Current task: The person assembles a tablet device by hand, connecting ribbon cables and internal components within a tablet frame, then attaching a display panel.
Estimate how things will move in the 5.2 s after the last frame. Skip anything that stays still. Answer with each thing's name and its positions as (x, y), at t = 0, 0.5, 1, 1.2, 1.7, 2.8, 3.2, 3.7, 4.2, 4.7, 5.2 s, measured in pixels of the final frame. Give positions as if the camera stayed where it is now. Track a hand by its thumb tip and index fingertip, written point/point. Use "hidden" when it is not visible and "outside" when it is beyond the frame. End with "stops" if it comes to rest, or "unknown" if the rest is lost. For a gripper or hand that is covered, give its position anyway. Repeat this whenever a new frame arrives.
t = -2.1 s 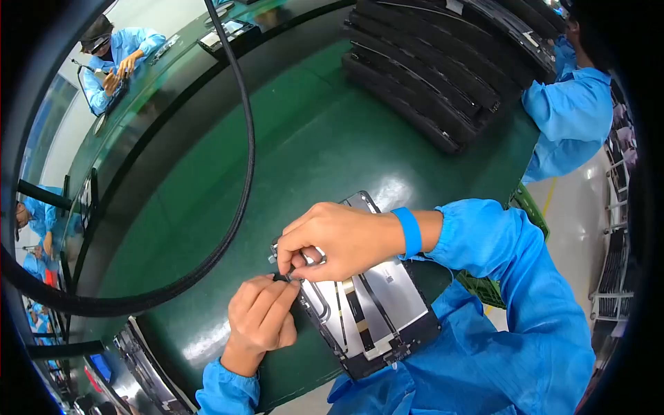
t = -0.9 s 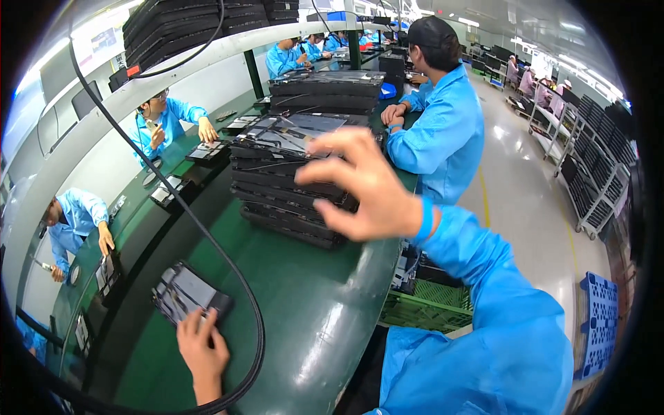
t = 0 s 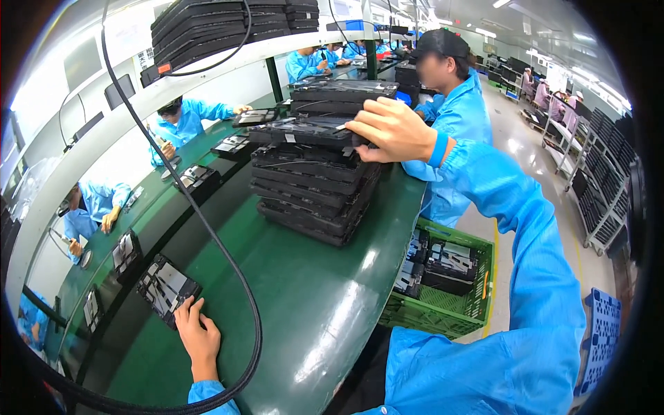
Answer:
open black tablet frame with ribbon cables: (167, 289) (163, 300) (152, 302) stops
open black tablet frame with ribbon cables: (308, 132) (255, 186) (287, 343) (288, 346) (292, 348) (295, 345) (296, 345) (293, 343) (290, 340) stops
left hand: (200, 318)/(199, 303) (204, 336)/(173, 320) (264, 360)/(225, 337) (272, 363)/(229, 344) (261, 360)/(215, 338) (259, 359)/(216, 316) (256, 361)/(222, 314) (253, 357)/(222, 313) (253, 362)/(250, 353) (254, 362)/(252, 351) (262, 360)/(253, 348)
right hand: (358, 148)/(350, 126) (315, 224)/(289, 218) (322, 388)/(308, 382) (304, 316)/(285, 294) (275, 308)/(258, 302) (258, 328)/(257, 322) (265, 333)/(265, 327) (271, 332)/(270, 327) stops

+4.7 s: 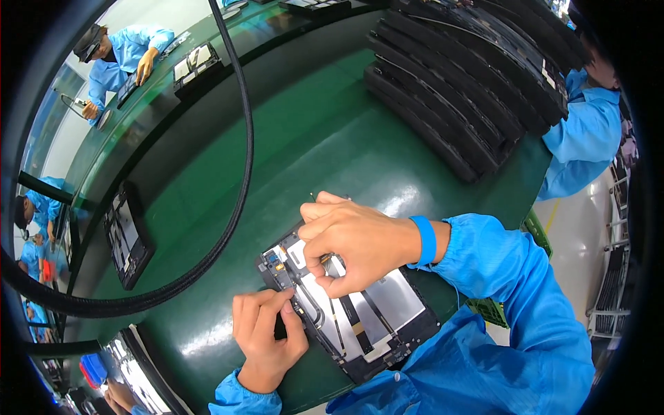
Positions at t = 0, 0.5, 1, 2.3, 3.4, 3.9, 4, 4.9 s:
open black tablet frame with ribbon cables: (349, 301) (347, 299) (351, 295) (352, 287) (350, 283) (352, 282) (353, 280) (352, 286)
left hand: (284, 306)/(288, 294) (298, 309)/(290, 290) (326, 307)/(327, 283) (362, 294)/(359, 272) (353, 290)/(353, 283) (353, 279)/(347, 280) (357, 279)/(352, 280) (244, 289)/(256, 262)
right hand: (327, 278)/(331, 272) (329, 271)/(333, 267) (344, 250)/(351, 241) (368, 241)/(370, 232) (330, 238)/(327, 230) (349, 235)/(317, 207) (356, 238)/(312, 196) (362, 225)/(331, 196)

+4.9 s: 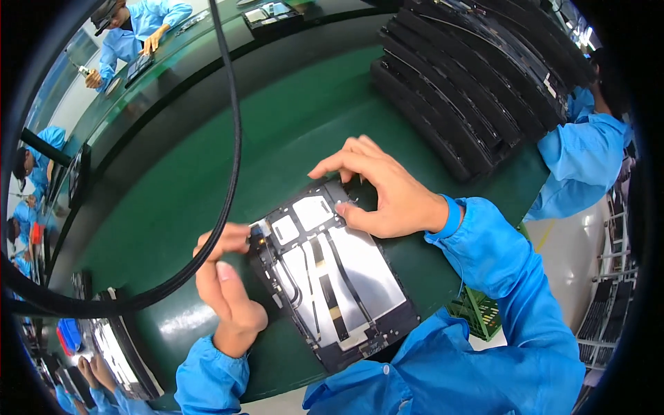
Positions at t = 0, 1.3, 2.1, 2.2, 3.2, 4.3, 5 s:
open black tablet frame with ribbon cables: (332, 275) (315, 276) (320, 276) (320, 276) (323, 277) (333, 273) (330, 273)
left hand: (222, 266)/(237, 240) (291, 353)/(293, 336) (301, 360)/(303, 340) (301, 358)/(302, 338) (279, 327)/(280, 314) (275, 305)/(276, 292) (270, 300)/(271, 286)
right hand: (348, 215)/(319, 183) (324, 317)/(317, 307) (306, 301)/(303, 294) (305, 302)/(302, 295) (277, 288)/(277, 283) (265, 262)/(257, 256) (272, 255)/(256, 247)

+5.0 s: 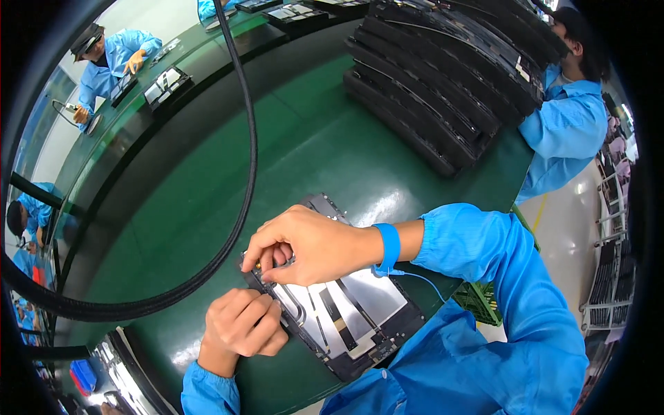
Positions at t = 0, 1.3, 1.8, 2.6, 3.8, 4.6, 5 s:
open black tablet frame with ribbon cables: (332, 286) (357, 279) (239, 177) (162, 171) (135, 213) hidden hidden
open black tablet frame with ribbon cables: (465, 37) (465, 37) (465, 37) (455, 13) (346, 293) (352, 314) (352, 313)
left hand: (274, 319)/(273, 306) (310, 331)/(305, 314) (259, 244)/(278, 223) (215, 213)/(219, 200) (266, 277)/(253, 253) (284, 321)/(280, 256) (290, 319)/(291, 252)
right hand: (271, 275)/(254, 268) (251, 255)/(222, 213) (423, 164)/(430, 102) (501, 61)/(504, 33) (271, 271)/(265, 253) (309, 265)/(314, 259) (313, 259)/(320, 253)

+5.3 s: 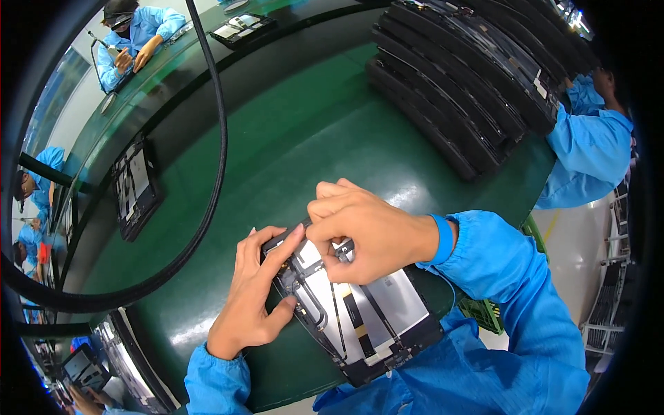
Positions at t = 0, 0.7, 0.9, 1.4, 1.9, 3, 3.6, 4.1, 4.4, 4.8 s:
open black tablet frame with ribbon cables: (353, 303) (352, 298) (352, 295) (354, 289) (359, 291) (362, 285) stops
left hand: (289, 306)/(299, 231) (285, 307)/(292, 291) (285, 309)/(294, 291) (318, 315)/(297, 287) (330, 322)/(313, 294) (388, 306)/(376, 264) (377, 299)/(369, 268) (372, 293)/(365, 272) (375, 290)/(364, 276) (366, 286)/(360, 269)
right hand: (331, 257)/(340, 252) (353, 268)/(362, 261) (354, 268)/(362, 261) (357, 270)/(366, 263) (365, 249)/(376, 243) (382, 235)/(392, 229) (345, 235)/(342, 228) (369, 231)/(340, 205) (373, 237)/(332, 206) (371, 241)/(331, 203)

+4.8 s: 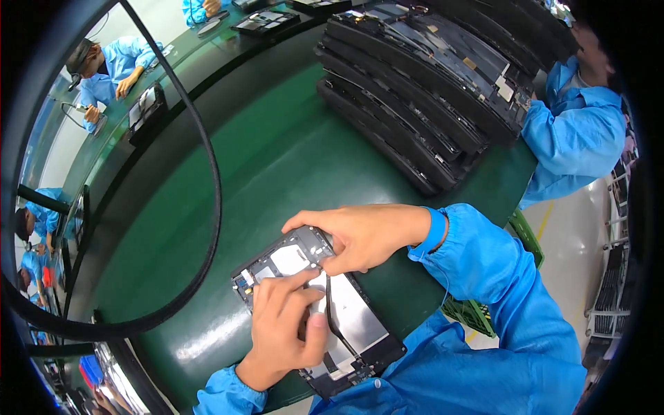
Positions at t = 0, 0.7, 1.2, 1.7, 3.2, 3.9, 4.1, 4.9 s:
open black tablet frame with ribbon cables: (317, 309) (317, 312) (305, 326) (312, 311) (314, 303) stops
left hand: (320, 314)/(315, 297) (253, 297)/(238, 276) (245, 322)/(202, 316) (280, 371)/(288, 365) (273, 349)/(278, 339) (279, 351)/(279, 339) (280, 348)/(278, 339) (276, 343)/(274, 331)
right hand: (327, 268)/(287, 232) (300, 251)/(269, 216) (281, 345)/(277, 337) (288, 322)/(288, 316) (275, 315)/(272, 310) (275, 315)/(275, 308) (275, 313)/(274, 307) (263, 314)/(267, 303)

